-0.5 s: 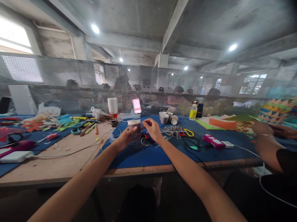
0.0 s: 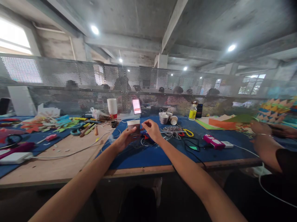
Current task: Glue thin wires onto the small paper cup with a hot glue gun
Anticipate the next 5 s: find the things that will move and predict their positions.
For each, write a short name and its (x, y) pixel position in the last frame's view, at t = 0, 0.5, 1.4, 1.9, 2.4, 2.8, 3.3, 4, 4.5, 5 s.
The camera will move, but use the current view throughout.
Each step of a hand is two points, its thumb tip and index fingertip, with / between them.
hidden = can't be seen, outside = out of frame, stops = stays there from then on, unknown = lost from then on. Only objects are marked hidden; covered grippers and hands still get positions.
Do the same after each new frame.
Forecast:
thin grey wire: (141, 130) (141, 130) (142, 130) (142, 131) (142, 131) (143, 131) (142, 131) (143, 130) (141, 132) (138, 139)
right hand: (142, 123)/(143, 125) (143, 124)/(143, 126) (143, 125)/(144, 126) (142, 125)/(144, 127) (142, 125)/(144, 127) (141, 125)/(143, 127) (142, 126)/(143, 126) (142, 124)/(143, 125) (142, 126)/(143, 129) (146, 134)/(149, 133)

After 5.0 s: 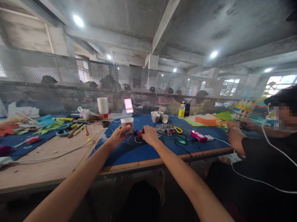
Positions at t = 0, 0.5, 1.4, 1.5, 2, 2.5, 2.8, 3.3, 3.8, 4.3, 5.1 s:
blue hot glue gun: (139, 133) (141, 132) (146, 119) (147, 119) (142, 121) (138, 125) stops
right hand: (139, 132)/(143, 132) (141, 133)/(145, 133) (144, 123)/(147, 122) (143, 122)/(146, 120) (139, 124)/(139, 124) (137, 128)/(139, 127) stops

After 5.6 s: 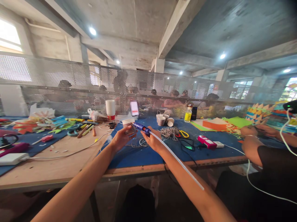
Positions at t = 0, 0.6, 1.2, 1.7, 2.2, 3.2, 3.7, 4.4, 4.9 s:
blue hot glue gun: (144, 129) (144, 129) (145, 129) (145, 128) (151, 123) (142, 138) stops
thin grey wire: (135, 141) (135, 140) (135, 140) (135, 141) (135, 141) (136, 138) (137, 133) (140, 131) (140, 132)
left hand: (131, 127)/(134, 124) (131, 127)/(134, 124) (130, 127)/(133, 123) (130, 127)/(133, 123) (129, 126)/(132, 123) (132, 128)/(135, 125) (134, 128)/(136, 127) (135, 129)/(139, 127) (136, 130)/(140, 127)
right hand: (142, 132)/(145, 132) (142, 132)/(145, 132) (143, 131)/(146, 132) (143, 131)/(146, 131) (147, 126)/(147, 129) (144, 133)/(146, 135) (133, 131)/(138, 130) (141, 126)/(142, 128) (142, 125)/(144, 127)

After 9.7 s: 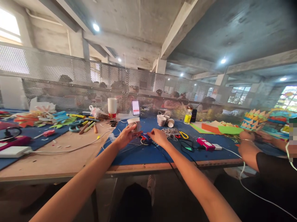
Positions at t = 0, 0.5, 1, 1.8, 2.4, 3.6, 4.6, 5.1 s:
blue hot glue gun: (147, 137) (146, 134) (154, 121) (152, 124) (145, 131) stops
right hand: (147, 133)/(151, 135) (143, 136)/(150, 141) (153, 124)/(155, 124) (149, 129)/(147, 128) (142, 135)/(143, 134) stops

